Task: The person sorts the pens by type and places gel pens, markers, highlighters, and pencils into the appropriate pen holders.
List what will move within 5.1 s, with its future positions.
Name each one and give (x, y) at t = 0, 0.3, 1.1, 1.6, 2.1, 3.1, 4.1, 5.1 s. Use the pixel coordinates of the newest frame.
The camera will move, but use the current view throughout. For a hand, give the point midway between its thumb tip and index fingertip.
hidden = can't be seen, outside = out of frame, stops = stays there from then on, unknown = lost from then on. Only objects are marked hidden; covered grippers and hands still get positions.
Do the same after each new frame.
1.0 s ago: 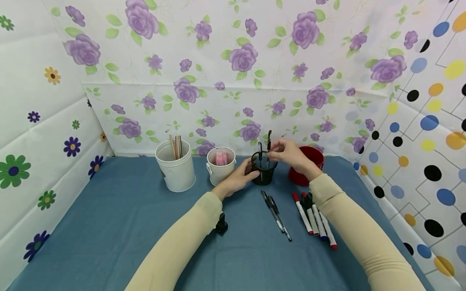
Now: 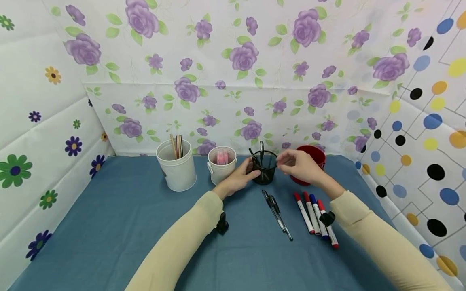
black gel pen: (273, 211) (273, 211) (273, 211) (267, 212) (266, 214) (287, 167) (279, 142) (271, 145)
right hand: (273, 164) (275, 179) (267, 205) (264, 211) (263, 212) (283, 168) (275, 146) (266, 147)

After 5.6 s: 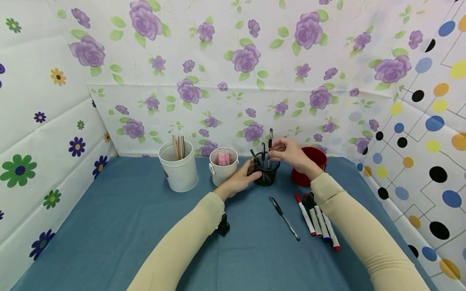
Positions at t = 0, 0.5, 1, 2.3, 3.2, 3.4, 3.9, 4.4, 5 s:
black gel pen: (270, 149) (259, 162) (259, 162) hidden hidden hidden hidden hidden hidden
black gel pen: (285, 218) (285, 218) (285, 218) (285, 218) (279, 222) (277, 221) (282, 195) (286, 170) (283, 147)
right hand: (266, 150) (265, 151) (270, 152) (278, 209) (274, 219) (274, 218) (277, 195) (283, 170) (280, 149)

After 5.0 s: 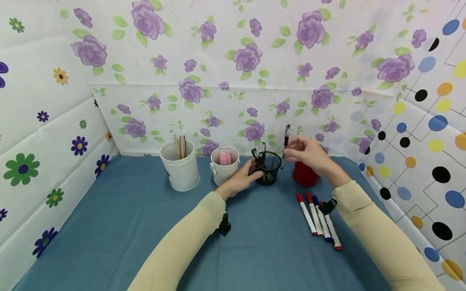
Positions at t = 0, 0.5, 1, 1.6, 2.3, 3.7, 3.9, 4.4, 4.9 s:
black gel pen: (285, 146) (276, 143) (270, 147) (269, 151) (260, 162) hidden hidden hidden hidden
right hand: (281, 149) (273, 144) (267, 148) (266, 151) (267, 151) (317, 173) (322, 179) (331, 193) (331, 200)

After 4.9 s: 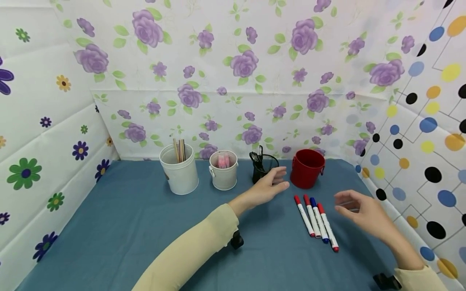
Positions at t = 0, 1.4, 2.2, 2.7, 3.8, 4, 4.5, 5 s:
left hand: (283, 173) (289, 163) (292, 161) (292, 164) unknown
right hand: (328, 201) (328, 208) (330, 209) (328, 208) (299, 208) (297, 209) (291, 215) (294, 211)

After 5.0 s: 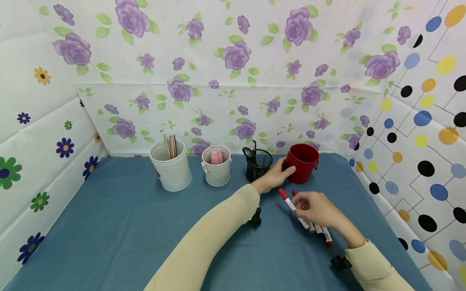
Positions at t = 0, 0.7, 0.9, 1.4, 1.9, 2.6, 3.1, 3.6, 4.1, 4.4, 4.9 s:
white marker with red cap: (293, 209) (319, 190) (325, 188) (336, 172) (338, 148) (324, 133) (320, 131) (316, 132) (313, 139) (312, 140) (310, 143)
right hand: (287, 207) (314, 189) (320, 187) (329, 174) (331, 151) (318, 136) (314, 134) (310, 134) (308, 141) (307, 142) (305, 144)

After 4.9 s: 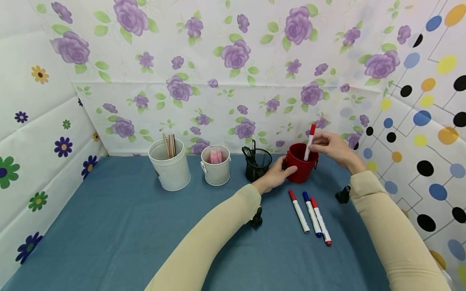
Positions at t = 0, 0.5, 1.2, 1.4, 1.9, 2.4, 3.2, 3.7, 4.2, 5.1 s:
white marker with red cap: (309, 142) (298, 155) stops
white marker with red cap: (299, 211) (299, 211) (299, 211) (299, 211) (299, 211) (299, 211) (297, 215) (296, 217) (304, 200) (324, 170)
right hand: (305, 144) (306, 143) (314, 155) (314, 163) (303, 186) (298, 198) (288, 210) (288, 211) (299, 199) (319, 170)

